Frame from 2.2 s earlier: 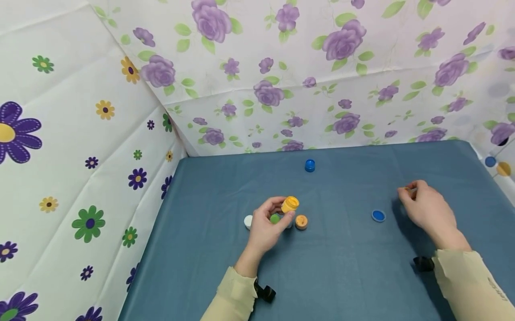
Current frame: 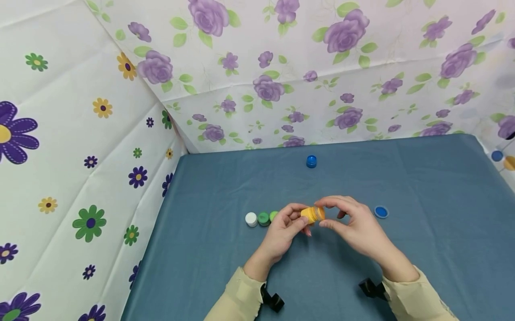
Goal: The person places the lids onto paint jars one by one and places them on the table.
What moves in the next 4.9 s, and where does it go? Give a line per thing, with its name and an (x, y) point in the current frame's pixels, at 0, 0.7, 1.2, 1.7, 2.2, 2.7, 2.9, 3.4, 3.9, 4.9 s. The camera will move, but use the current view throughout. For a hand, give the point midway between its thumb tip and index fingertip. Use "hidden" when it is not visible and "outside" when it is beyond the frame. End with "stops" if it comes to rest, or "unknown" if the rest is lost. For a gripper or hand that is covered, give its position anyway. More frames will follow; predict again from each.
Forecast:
yellow paint jar: (309, 215) (310, 217) (309, 218) (314, 222) (309, 217) (314, 224) (315, 224) (309, 221) stops
yellow jar lid: (320, 213) (319, 216) (318, 217) (321, 222) (318, 216) (321, 224) (323, 223) (317, 220) (318, 222) (313, 218)
left hand: (305, 212) (306, 213) (305, 213) (311, 220) (306, 212) (311, 225) (311, 224) (305, 217) (305, 223) (309, 219)
right hand: (313, 213) (313, 217) (312, 217) (318, 221) (313, 216) (317, 221) (318, 218) (310, 218) (307, 223) (319, 220)

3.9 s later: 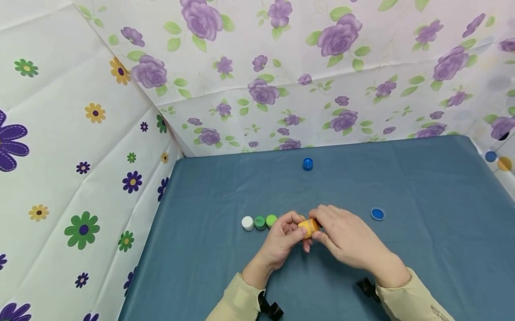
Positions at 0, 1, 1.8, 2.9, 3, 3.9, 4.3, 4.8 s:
left hand: (301, 227) (305, 223) (312, 216) (310, 222) (310, 221) (300, 164) (305, 163) (298, 158)
right hand: (304, 227) (315, 224) (354, 211) (352, 215) (353, 215) (378, 201) (374, 203) (374, 208)

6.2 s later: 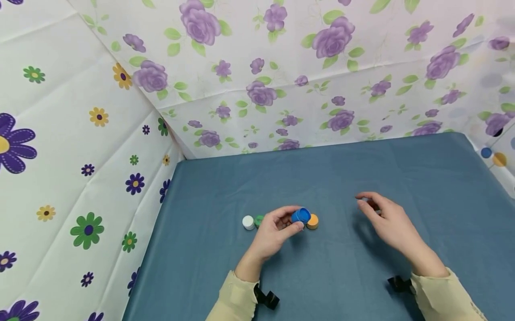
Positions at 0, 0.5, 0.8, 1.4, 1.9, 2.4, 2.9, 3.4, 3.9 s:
dark blue paint jar: (300, 216) (303, 219) (305, 221) (307, 226) (304, 223) (308, 228) (307, 226) (311, 230) (311, 233)
dark blue jar lid: (368, 202) (331, 209) (319, 218) (317, 224) (314, 223) (318, 229) (316, 226) (320, 228) (319, 232)
left hand: (300, 215) (301, 219) (303, 219) (307, 226) (304, 222) (308, 226) (307, 225) (312, 233) (313, 234)
right hand: (352, 198) (321, 205) (311, 215) (309, 226) (310, 223) (321, 233) (311, 227) (312, 228) (313, 233)

